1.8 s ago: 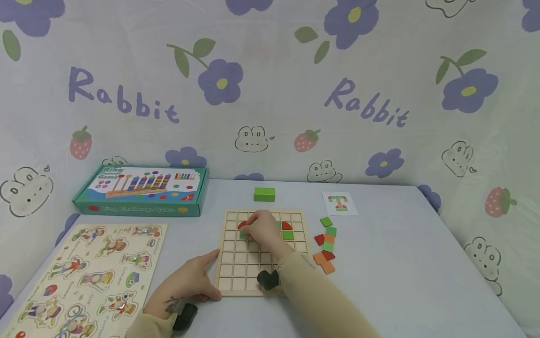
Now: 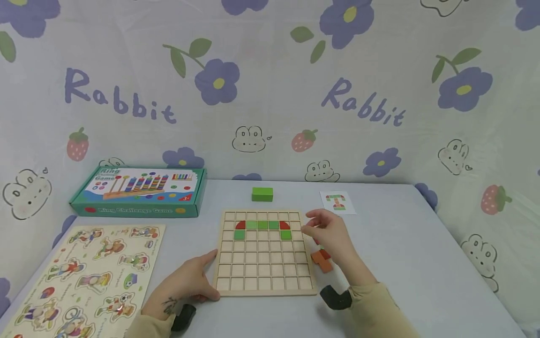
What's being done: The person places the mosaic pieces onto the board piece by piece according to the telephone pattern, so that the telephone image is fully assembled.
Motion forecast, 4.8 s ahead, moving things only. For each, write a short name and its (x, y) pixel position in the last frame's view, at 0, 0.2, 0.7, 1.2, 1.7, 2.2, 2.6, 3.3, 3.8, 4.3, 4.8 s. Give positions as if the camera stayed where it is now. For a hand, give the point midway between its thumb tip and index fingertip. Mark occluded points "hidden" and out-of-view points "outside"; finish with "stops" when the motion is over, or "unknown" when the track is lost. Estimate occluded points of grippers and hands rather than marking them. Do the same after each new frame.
orange square tile: (326, 266) (326, 266) (325, 266) (325, 265) (318, 247) (275, 230) (265, 232) stops
right hand: (305, 218) (320, 231) (327, 257) (328, 261) (321, 243) (281, 222) (273, 223) (275, 226) (275, 226) (305, 224) (316, 246)

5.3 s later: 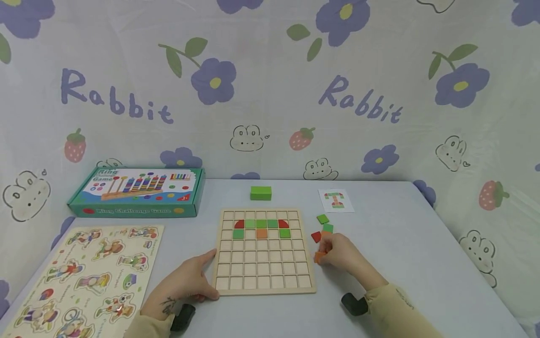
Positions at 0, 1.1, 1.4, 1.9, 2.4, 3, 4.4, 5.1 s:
orange square tile: (319, 255) (267, 241) (264, 244) stops
right hand: (320, 249) (272, 230) (269, 234) (268, 235) (271, 236) (283, 223) (326, 228) (328, 232)

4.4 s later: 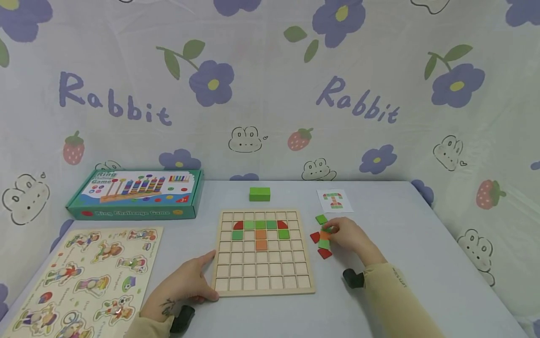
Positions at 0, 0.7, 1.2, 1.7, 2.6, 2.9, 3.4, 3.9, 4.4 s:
orange square tile: (325, 236) (328, 235) (320, 226) (278, 242) (262, 255) stops
right hand: (325, 228) (326, 232) (318, 223) (281, 234) (268, 246) (268, 247) (268, 246) (269, 245) (298, 232)

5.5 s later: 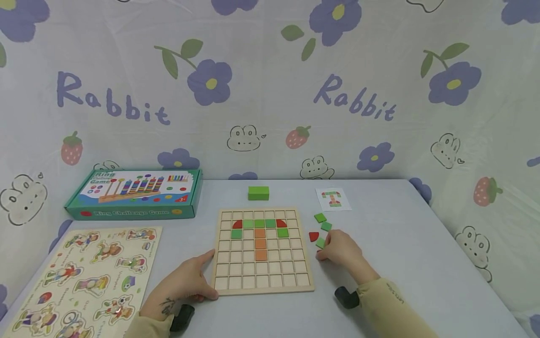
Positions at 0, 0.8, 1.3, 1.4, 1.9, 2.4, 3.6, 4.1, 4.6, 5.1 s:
red quarter-circle tile: (321, 253) (318, 250) (287, 243) (283, 244) (274, 253) stops
red quarter-circle tile: (314, 237) (314, 237) (314, 237) (314, 237) (314, 237) (314, 237) (314, 237) (312, 238) (303, 222) (255, 229)
right hand: (322, 246) (316, 243) (290, 235) (287, 236) (278, 244) (277, 246) (314, 225) (314, 232) (303, 221) (262, 227)

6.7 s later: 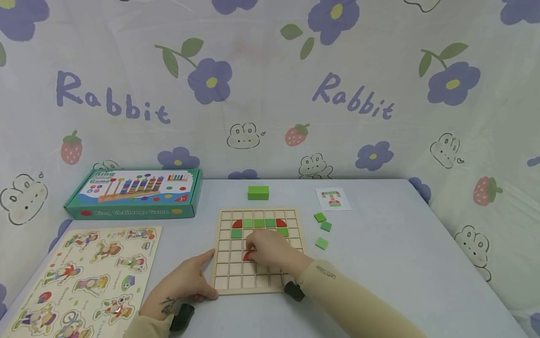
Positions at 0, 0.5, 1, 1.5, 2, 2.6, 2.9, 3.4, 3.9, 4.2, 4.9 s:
green square tile: (321, 243) (321, 243) (321, 243) (320, 242) (296, 248) (278, 266) stops
right hand: (256, 246) (297, 227) (326, 237) (324, 237) (299, 238) (281, 254) (280, 253) (280, 255) (294, 226) (319, 211) (327, 225)

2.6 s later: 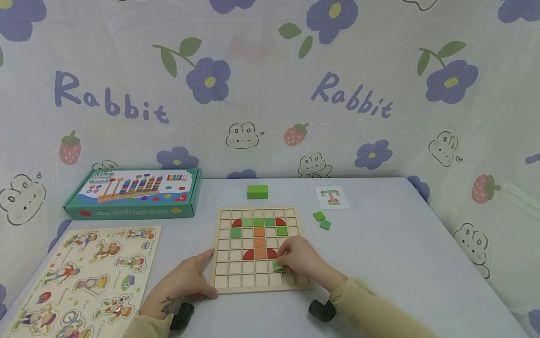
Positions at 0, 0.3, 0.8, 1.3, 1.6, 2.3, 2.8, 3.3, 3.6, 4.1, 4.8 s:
green square tile: (325, 224) (325, 224) (325, 224) (325, 224) (325, 224) (324, 224) (294, 231) (267, 260) (263, 265) stops
right hand: (281, 253) (279, 252) (279, 254) (293, 225) (319, 210) (326, 223) (297, 225) (272, 250) (268, 253) (267, 255) (289, 212)

